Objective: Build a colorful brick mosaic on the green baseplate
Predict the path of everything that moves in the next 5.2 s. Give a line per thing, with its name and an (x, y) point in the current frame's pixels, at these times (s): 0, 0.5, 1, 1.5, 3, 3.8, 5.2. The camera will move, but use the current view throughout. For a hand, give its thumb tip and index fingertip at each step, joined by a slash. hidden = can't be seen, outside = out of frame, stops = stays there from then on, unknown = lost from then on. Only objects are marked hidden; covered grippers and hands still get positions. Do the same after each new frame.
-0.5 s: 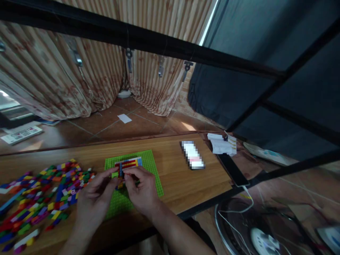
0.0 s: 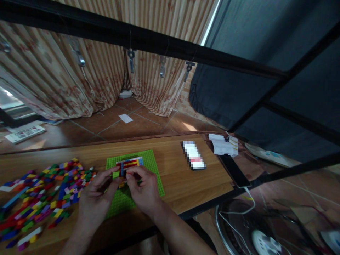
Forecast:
lime green brick: (116, 174) (106, 175) (110, 177) (111, 178) (114, 181) stops
small orange brick: (125, 171) (149, 164) (143, 166) (142, 165) (142, 165) (139, 162) (141, 161)
left hand: (119, 178)/(118, 169) (108, 178)/(110, 168) (110, 182)/(114, 170) (111, 182)/(115, 172) (113, 185)/(118, 177) stops
right hand: (128, 175)/(122, 177) (150, 164)/(148, 163) (144, 166)/(141, 165) (144, 167)/(140, 167) (144, 166)/(141, 166) (140, 165)/(138, 165) (141, 162)/(142, 162)

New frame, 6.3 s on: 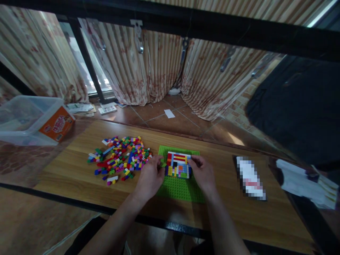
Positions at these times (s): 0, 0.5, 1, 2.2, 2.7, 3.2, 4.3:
lime green brick: (163, 164) (170, 171) (185, 167) (179, 167) stops
left hand: (161, 169)/(164, 158) (170, 172)/(172, 171) (165, 169)/(169, 167) (166, 170)/(170, 170) (166, 173)/(169, 170) (163, 172)/(168, 166) (167, 179)/(176, 164)
right hand: (190, 159)/(190, 157) (168, 178)/(166, 168) (185, 170)/(183, 165) (180, 168)/(176, 166) (181, 172)/(178, 165) (183, 167)/(180, 164) (181, 175)/(176, 166)

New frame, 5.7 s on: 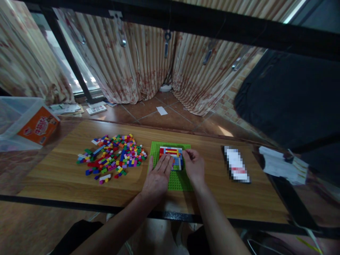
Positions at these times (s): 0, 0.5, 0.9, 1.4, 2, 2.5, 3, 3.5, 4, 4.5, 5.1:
small blue brick: hidden hidden hidden hidden hidden (119, 154) (121, 152) (124, 154) (142, 155) (158, 156) (160, 157)
small yellow-green brick: hidden hidden hidden hidden hidden hidden hidden (134, 154) (169, 149) (191, 152) (182, 155)
left hand: (164, 172)/(173, 159) (171, 173)/(174, 159) (155, 170)/(162, 153) (118, 155)/(124, 139) (118, 155)/(123, 140) (120, 155)/(124, 141) (122, 153)/(127, 142) (131, 151)/(134, 144) (149, 155)/(152, 151) (157, 159)/(161, 153) (158, 161)/(162, 153)
right hand: (184, 151)/(183, 151) (179, 152)/(180, 153) (183, 150)/(183, 149) (145, 162)/(139, 151) (143, 158)/(139, 155) (137, 164)/(132, 164) (137, 163)/(133, 164) (136, 157)/(131, 158) (171, 149)/(170, 148) (190, 152)/(190, 151) (183, 153)/(180, 154)

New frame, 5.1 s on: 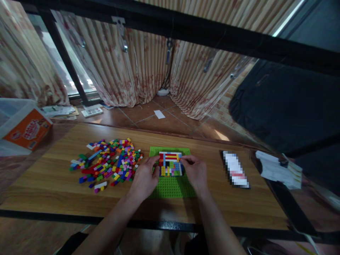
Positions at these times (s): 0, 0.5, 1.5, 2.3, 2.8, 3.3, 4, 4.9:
small yellow-green brick: (182, 160) (184, 159) (184, 159) (186, 160) (191, 161) (190, 160) (191, 159) hidden
small dark brick: hidden hidden hidden hidden hidden hidden (122, 156) (149, 165)
left hand: (157, 167)/(162, 158) (158, 168)/(162, 158) (161, 170)/(162, 159) (161, 173)/(163, 157) (135, 158)/(139, 151) (114, 161)/(117, 160) (121, 159)/(125, 156) (150, 168)/(151, 165)
right hand: (182, 159)/(180, 159) (184, 158)/(181, 158) (183, 155)/(181, 155) (182, 159)/(181, 155) (184, 157)/(185, 156) (183, 156)/(184, 156) (184, 155)/(184, 155) (153, 166)/(149, 164)

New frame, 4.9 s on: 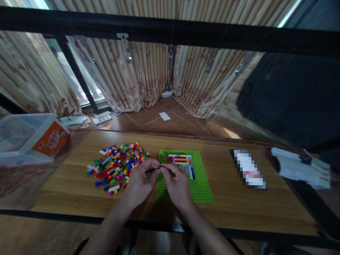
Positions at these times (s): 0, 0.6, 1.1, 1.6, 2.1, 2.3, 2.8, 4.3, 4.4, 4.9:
small dark brick: (158, 167) (161, 169) (134, 168) hidden hidden hidden (133, 163) (161, 168) (161, 167) (171, 165)
small orange brick: hidden hidden hidden hidden hidden (141, 169) (174, 158) (191, 163) stops
left hand: (159, 170)/(160, 168) (161, 170)/(163, 171) (130, 171)/(136, 173) (126, 174)/(133, 174) (126, 172)/(134, 171) (125, 170)/(133, 169) (132, 165)/(137, 165) (159, 170)/(164, 170) (159, 170)/(164, 171) (171, 174)/(172, 162)
right hand: (163, 169)/(158, 166) (170, 167)/(166, 165) (151, 179)/(146, 178) (146, 169)/(146, 169) (143, 168)/(144, 169) (143, 169)/(143, 170) (175, 157)/(176, 157) (192, 162)/(191, 163) stops

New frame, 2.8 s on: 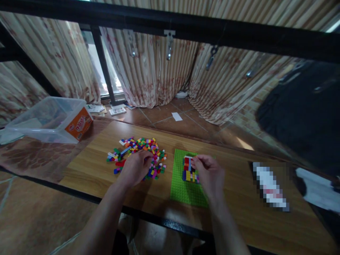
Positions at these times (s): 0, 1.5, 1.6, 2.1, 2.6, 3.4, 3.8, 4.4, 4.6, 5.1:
small dark brick: (150, 157) (177, 166) (177, 166) (187, 165) hidden hidden hidden hidden hidden hidden
small orange brick: (193, 159) (208, 167) stops
small orange brick: hidden hidden hidden hidden hidden hidden hidden (163, 156) (167, 158) (182, 155)
left hand: (150, 159)/(154, 160) (175, 168)/(180, 170) (175, 168)/(180, 170) (186, 175)/(189, 163) (188, 180)/(192, 161) (168, 162)/(172, 152) (156, 162)/(163, 156) (161, 154)/(162, 160) (166, 155)/(165, 164) (174, 154)/(172, 162)
right hand: (194, 158)/(194, 158) (209, 166)/(207, 167) (210, 166)/(207, 167) (208, 166)/(207, 167) (207, 166)/(207, 167) (184, 160)/(178, 158) (170, 157)/(163, 153) (167, 158)/(163, 159) (169, 160)/(165, 160) (183, 158)/(180, 156)

